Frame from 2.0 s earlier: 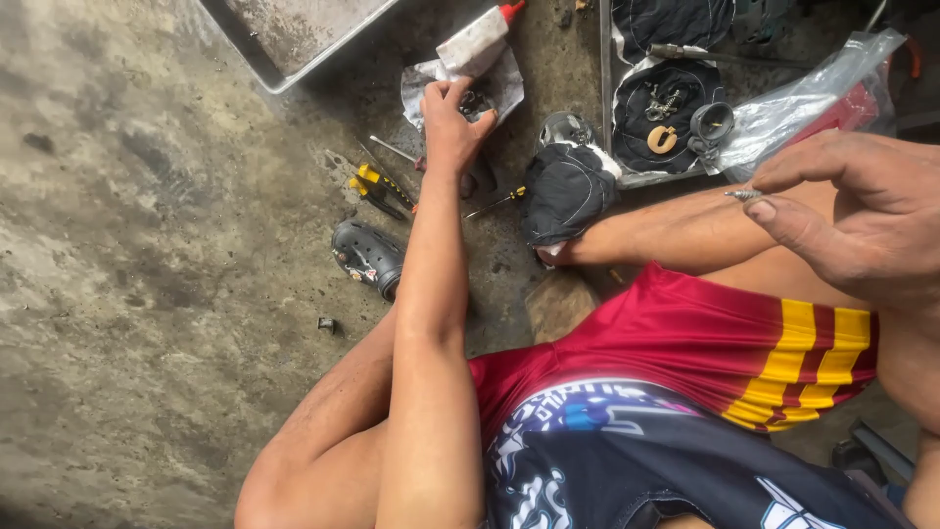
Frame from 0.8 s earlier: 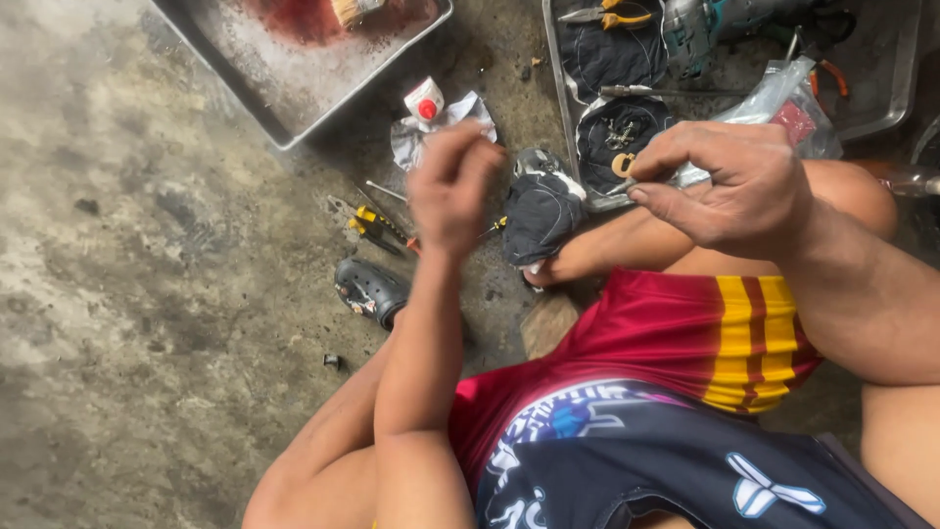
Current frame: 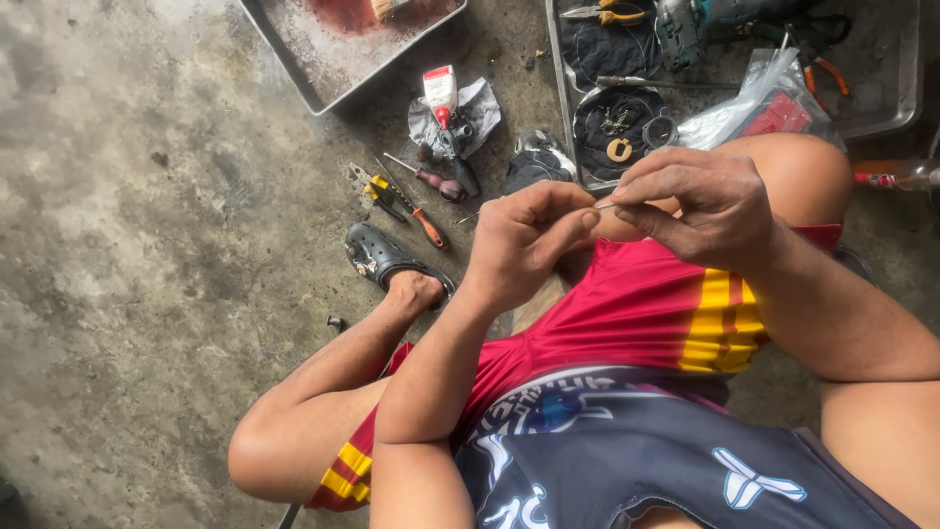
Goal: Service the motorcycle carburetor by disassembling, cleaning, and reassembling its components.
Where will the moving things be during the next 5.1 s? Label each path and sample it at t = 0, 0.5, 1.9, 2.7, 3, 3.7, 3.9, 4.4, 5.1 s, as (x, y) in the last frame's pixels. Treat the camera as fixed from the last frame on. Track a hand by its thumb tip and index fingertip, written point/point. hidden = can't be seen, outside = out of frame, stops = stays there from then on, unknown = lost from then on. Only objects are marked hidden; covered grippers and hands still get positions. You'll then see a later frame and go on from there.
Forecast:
small metal screw with spring: (604, 206) (580, 168) (443, 133) (440, 123) (465, 147) (528, 169) (528, 170) (520, 216) (508, 284)
left hand: (593, 217)/(593, 214) (564, 183)/(569, 167) (433, 130)/(437, 130) (430, 126)/(434, 127) (450, 146)/(458, 149) (521, 174)/(526, 176) (519, 174)/(525, 172) (480, 188)/(486, 170) (505, 287)/(497, 270)
right hand: (615, 212)/(618, 198) (595, 176)/(601, 166) (540, 40)/(548, 48) (548, 173)/(535, 167) (545, 92)/(523, 85) (524, 173)/(535, 166) (530, 165)/(534, 168) (538, 173)/(540, 182) (509, 289)/(509, 286)

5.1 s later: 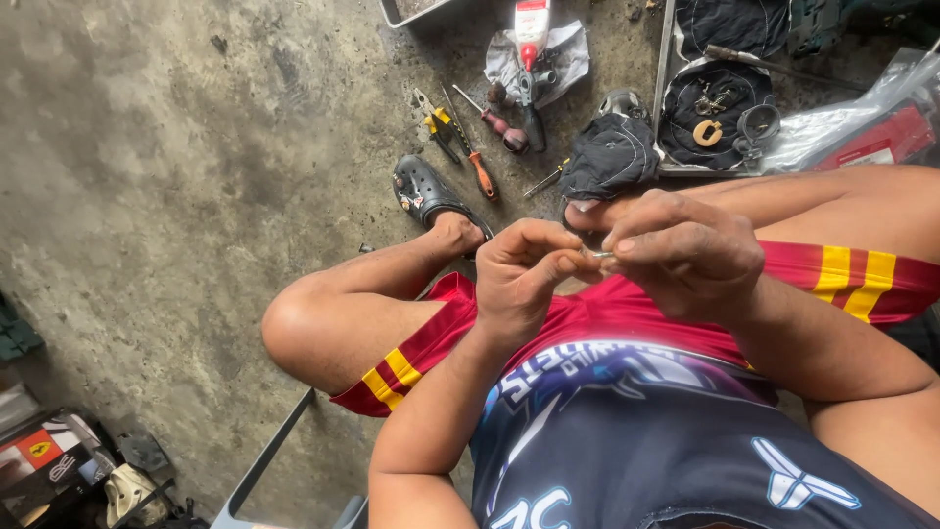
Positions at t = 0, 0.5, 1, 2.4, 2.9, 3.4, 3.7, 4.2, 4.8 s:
small metal screw with spring: (596, 253) (630, 254) (640, 211) (612, 241) (602, 252) hidden hidden hidden hidden
silver carburetor body: (535, 76) (535, 76) (535, 76) (577, 220) (576, 231) (565, 235) (562, 247) (387, 263) (338, 225)
thin yellow-and-black screwdriver: (549, 178) (549, 178) (549, 178) (549, 178) (549, 178) (549, 178) (549, 178) (549, 178) (552, 206)
left hand: (586, 256)/(580, 235) (626, 258)/(619, 264) (540, 150)/(528, 139) (572, 254)/(536, 223) (583, 278)/(535, 242) (593, 279)/(525, 190) (591, 280)/(531, 202) (407, 276)/(388, 236) (343, 229)/(334, 202)
right hand: (604, 259)/(610, 256) (625, 259)/(630, 261) (643, 214)/(641, 209) (613, 253)/(627, 235) (597, 265)/(614, 247) (603, 250)/(610, 251) (594, 271)/(609, 257) (571, 164)/(599, 172) (565, 192)/(570, 196)

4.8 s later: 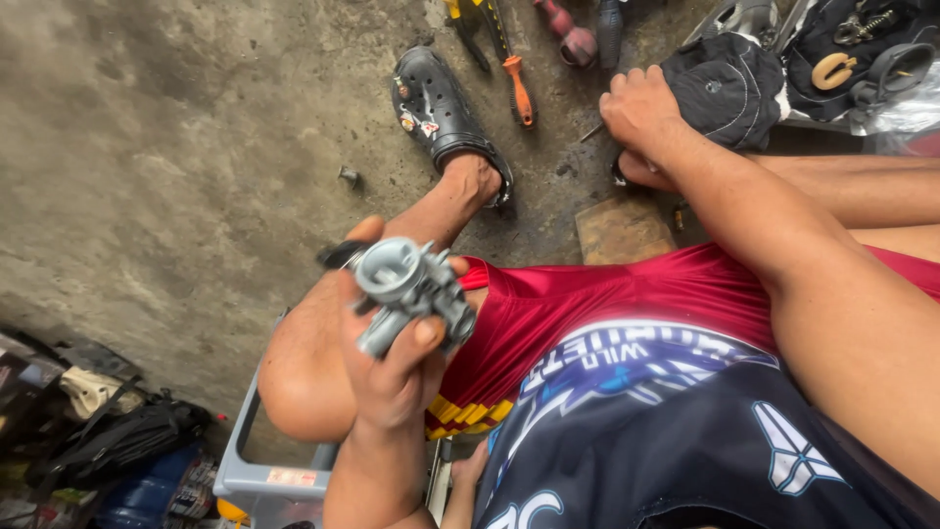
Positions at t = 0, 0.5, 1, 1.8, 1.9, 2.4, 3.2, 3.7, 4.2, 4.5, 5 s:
silver carburetor body: (407, 291) (502, 331) (669, 371) (689, 358) (690, 354) (674, 349) stops
thin yellow-and-black screwdriver: (596, 129) (651, 214) (790, 429) (809, 407) (807, 402) (786, 380) (775, 387) (770, 372) (752, 367) (767, 384) (746, 364)
left hand: (433, 322)/(379, 227) (519, 337)/(463, 228) (671, 370)/(639, 284) (704, 368)/(629, 278) (702, 362)/(631, 277) (690, 352)/(618, 277) (679, 350)/(622, 281) (683, 351)/(627, 283) (673, 352)/(625, 287) stops
right hand: (612, 108)/(614, 109) (660, 210)/(644, 187) (807, 411)/(788, 408) (832, 408)/(817, 395) (824, 397)/(812, 391) (801, 369)/(800, 367) (777, 381)/(773, 366) (752, 372)/(772, 351) (759, 367)/(748, 350) (740, 378)/(759, 365) (748, 361)/(743, 348)

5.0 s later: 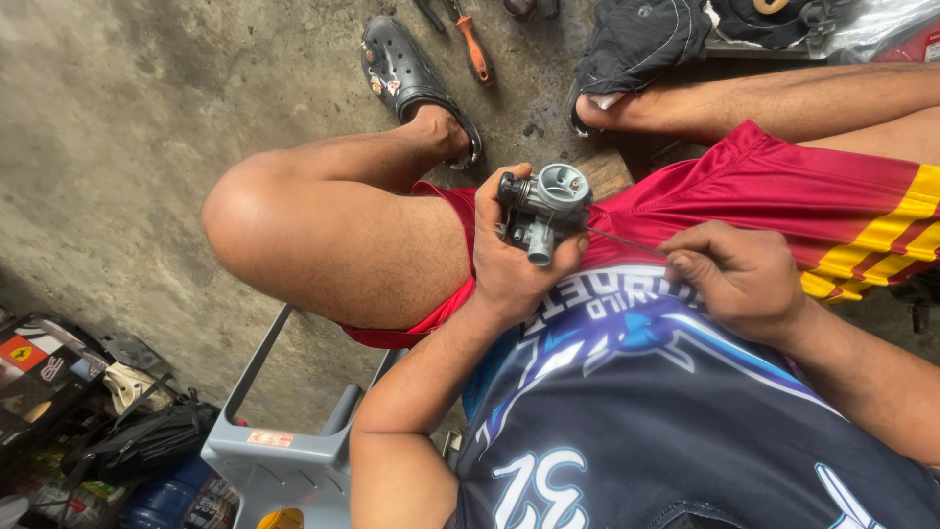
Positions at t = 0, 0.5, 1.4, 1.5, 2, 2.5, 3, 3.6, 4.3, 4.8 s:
left hand: (577, 236)/(521, 172) (579, 237)/(522, 174) (573, 232)/(513, 171) (575, 232)/(516, 171) (568, 227)/(507, 167) (570, 225)/(507, 167) (572, 228)/(509, 166) (564, 218)/(545, 184) (568, 213)/(547, 174) (564, 212)/(520, 157)
right hand: (671, 258)/(668, 248) (672, 256)/(667, 243) (677, 245)/(686, 237) (681, 237)/(686, 232) (679, 243)/(680, 236) (680, 240)/(679, 230) (671, 256)/(674, 238) (687, 262)/(686, 254) (690, 263)/(678, 250) (679, 265)/(667, 240)

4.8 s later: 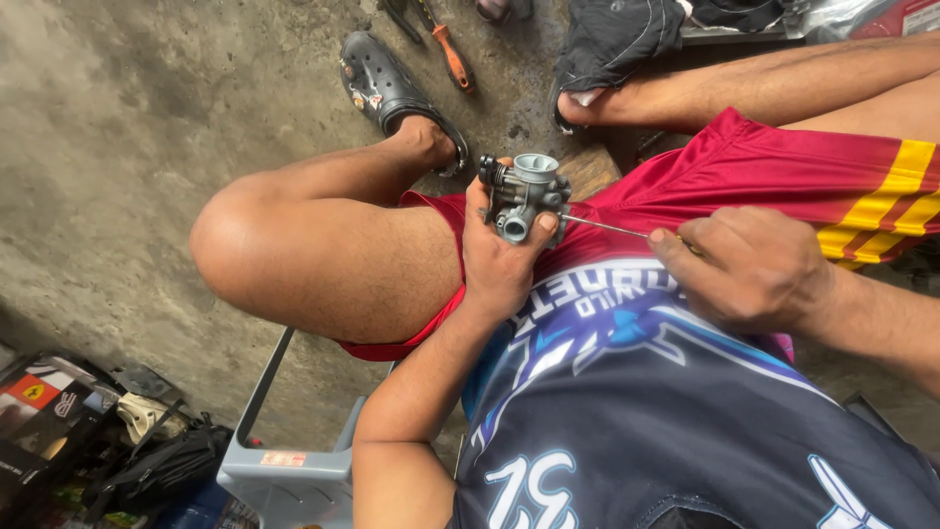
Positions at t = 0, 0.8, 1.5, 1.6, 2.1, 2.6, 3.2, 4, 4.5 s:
thin yellow-and-black screwdriver: (646, 237) (639, 239) (644, 235) (636, 234) (638, 230) (638, 230) (641, 233) (625, 243) (633, 243)
right hand: (668, 259)/(655, 235) (652, 254)/(647, 242) (646, 244)/(647, 227) (653, 239)/(638, 228) (653, 235)/(639, 232) (668, 245)/(644, 227) (666, 237)/(642, 227) (645, 253)/(625, 245) (648, 254)/(636, 242)

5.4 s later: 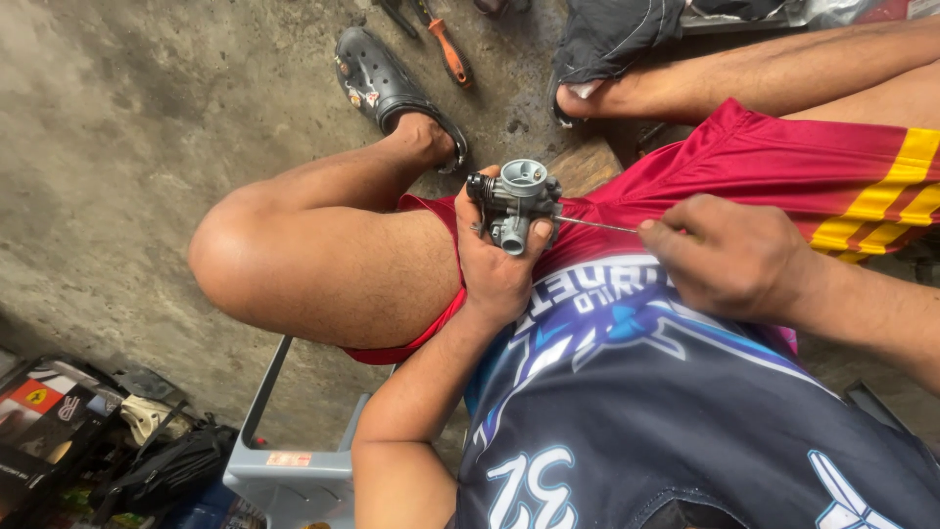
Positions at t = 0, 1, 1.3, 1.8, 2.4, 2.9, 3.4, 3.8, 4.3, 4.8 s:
silver carburetor body: (517, 204) (550, 156) (518, 201) (524, 204) (527, 211) (527, 203) (534, 211) (526, 205) stops
thin yellow-and-black screwdriver: (640, 231) (643, 247) (644, 252) (640, 247) (660, 243) (654, 250) (656, 247) (649, 245) (643, 250) (634, 247)
left hand: (546, 222)/(493, 171) (579, 191)/(530, 132) (530, 222)/(511, 185) (536, 224)/(520, 183) (548, 240)/(502, 178) (552, 231)/(511, 172) (556, 237)/(510, 178) (550, 230)/(506, 173) (547, 236)/(500, 180) (549, 234)/(500, 179)
right hand: (663, 245)/(645, 228) (690, 220)/(663, 204) (681, 275)/(662, 247) (689, 268)/(652, 246) (689, 269)/(672, 239) (686, 266)/(655, 251) (676, 259)/(665, 253) (668, 260)/(652, 243) (657, 261)/(649, 256) (654, 267)/(641, 244)

